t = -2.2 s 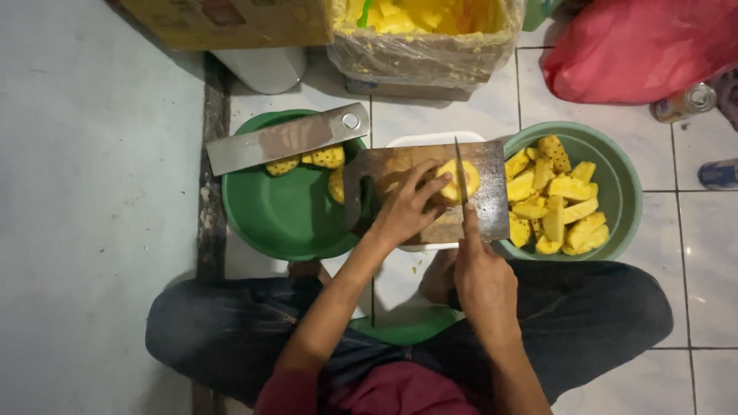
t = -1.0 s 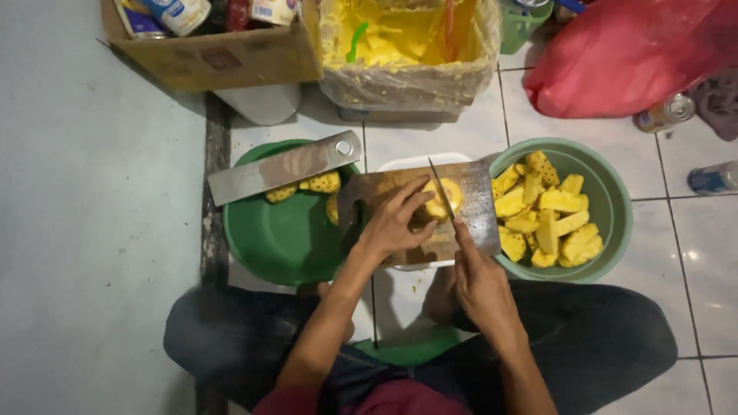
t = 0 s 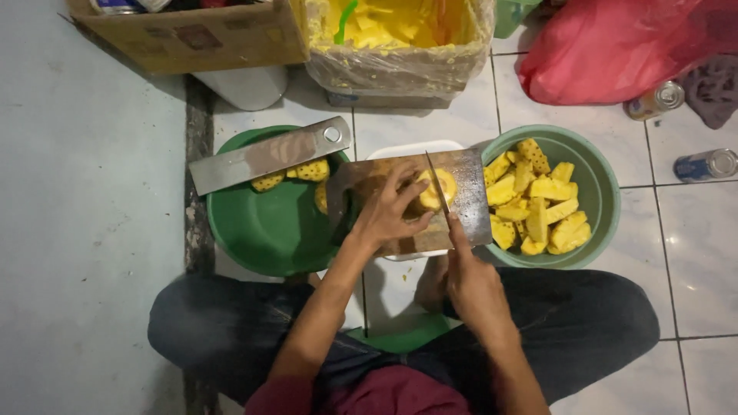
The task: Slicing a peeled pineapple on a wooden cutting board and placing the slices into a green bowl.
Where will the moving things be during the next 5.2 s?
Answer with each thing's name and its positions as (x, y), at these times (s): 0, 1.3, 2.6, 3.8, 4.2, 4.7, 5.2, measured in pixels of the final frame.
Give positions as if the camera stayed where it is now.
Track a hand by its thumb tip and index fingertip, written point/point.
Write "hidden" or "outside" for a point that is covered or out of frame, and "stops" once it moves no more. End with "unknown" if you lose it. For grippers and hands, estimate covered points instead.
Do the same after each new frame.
kitchen knife: (443, 202) (439, 199) (441, 207) (446, 247) (444, 232) (438, 209) (448, 235)
right hand: (454, 258)/(451, 218) (446, 256)/(444, 211) (448, 266)/(448, 219) (451, 314)/(456, 271) (443, 306)/(454, 253) (438, 278)/(448, 227) (444, 299)/(458, 255)

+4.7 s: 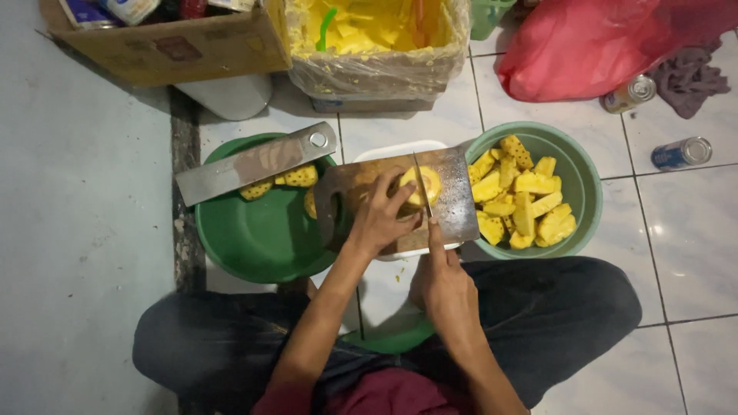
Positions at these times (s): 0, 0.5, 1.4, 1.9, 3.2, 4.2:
kitchen knife: (427, 205) (437, 230) (443, 230) (442, 230) (438, 207) (438, 224)
right hand: (430, 273)/(437, 222) (437, 293)/(448, 249) (450, 288)/(452, 253) (449, 294)/(450, 257) (452, 267)/(451, 231) (450, 284)/(448, 249)

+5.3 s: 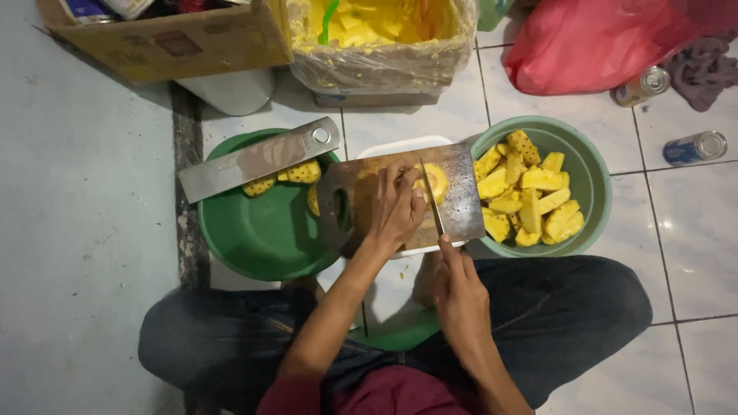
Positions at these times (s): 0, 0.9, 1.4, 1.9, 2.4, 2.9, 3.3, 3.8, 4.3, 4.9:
kitchen knife: (437, 214) (437, 218) (431, 203) (434, 206) (432, 196) (442, 202) (439, 205) (473, 199) (450, 216) (443, 228)
left hand: (420, 188)/(421, 175) (415, 196)/(421, 173) (418, 194)/(422, 175) (421, 193)/(423, 176) (423, 192)/(424, 178) (433, 197)/(434, 183) (425, 194)/(425, 181) (428, 200)/(424, 181) stops
right hand: (441, 270)/(438, 240) (441, 279)/(446, 241) (432, 264)/(435, 225) (442, 269)/(440, 225) (435, 250)/(432, 218) (437, 253)/(442, 231) (438, 247)/(443, 226) (473, 252)/(477, 225) (451, 262)/(458, 239) (447, 278)/(449, 255)

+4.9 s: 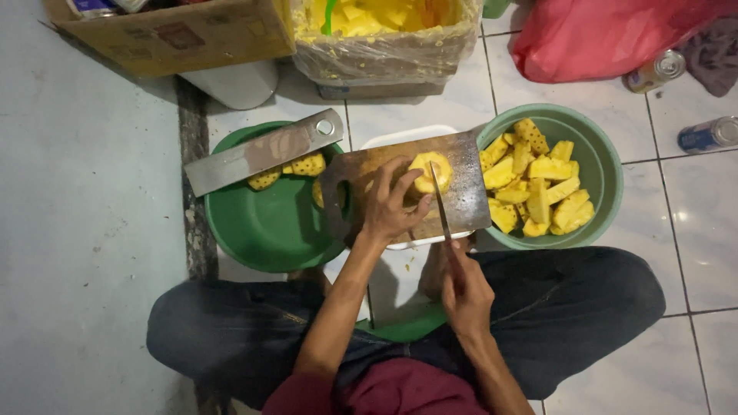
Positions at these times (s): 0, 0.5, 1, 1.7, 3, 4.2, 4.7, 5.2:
kitchen knife: (444, 219) (435, 184) (440, 199) (441, 195) stops
left hand: (430, 194)/(422, 171) (430, 194)/(425, 174) (431, 191)/(425, 173) (433, 193)/(424, 174) (433, 198)/(427, 174) (426, 188)/(411, 159) (433, 199)/(418, 167) (436, 198)/(421, 166)
right hand: (449, 269)/(450, 245) (452, 239)/(441, 199) (452, 257)/(444, 223) (454, 247)/(446, 211) (449, 267)/(449, 218) (446, 253)/(447, 209) (459, 254)/(457, 206) (456, 258)/(457, 207)

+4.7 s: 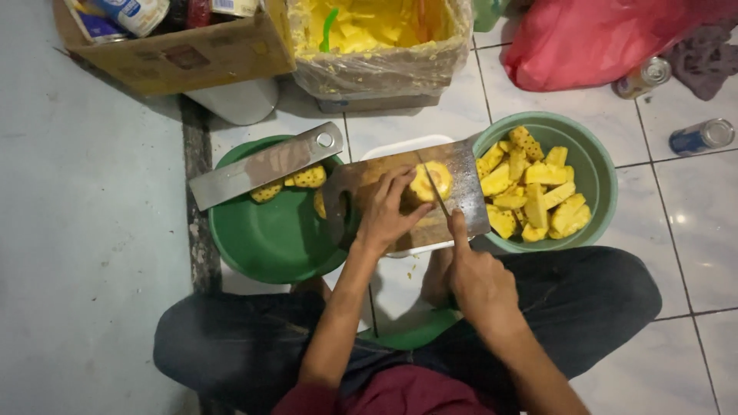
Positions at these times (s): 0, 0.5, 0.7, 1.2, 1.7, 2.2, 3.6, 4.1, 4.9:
kitchen knife: (442, 202) (441, 200) (440, 197) (444, 199) (449, 188) (454, 176) (465, 224) (458, 233) (450, 203)
right hand: (459, 259)/(456, 212) (457, 263)/(456, 213) (444, 251)/(453, 213) (467, 263)/(460, 211) (469, 219)/(456, 193) (493, 194)/(461, 169) (481, 284)/(487, 250) (470, 291)/(476, 254) (477, 259)/(462, 215)

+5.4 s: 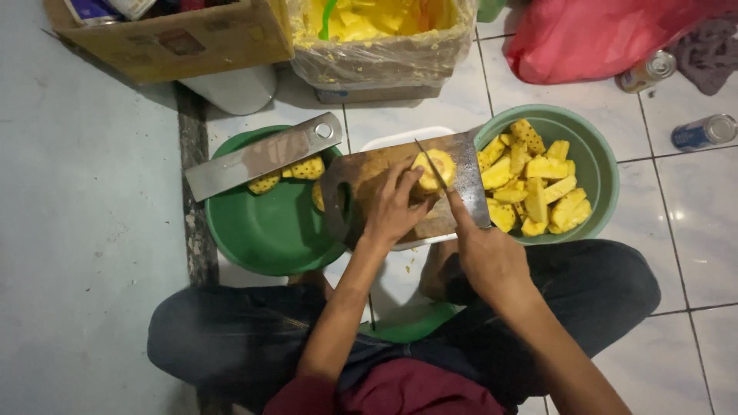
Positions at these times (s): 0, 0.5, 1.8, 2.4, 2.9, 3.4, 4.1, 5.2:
kitchen knife: (444, 186) (441, 181) (454, 190) (473, 205) (461, 222) (452, 205) (448, 199) (445, 196)
right hand: (466, 234)/(453, 192) (452, 244)/(450, 198) (478, 244)/(465, 198) (486, 266)/(488, 224) (480, 285)/(480, 249) (469, 260)/(466, 223) (463, 251)/(455, 218) (456, 250)/(452, 221)

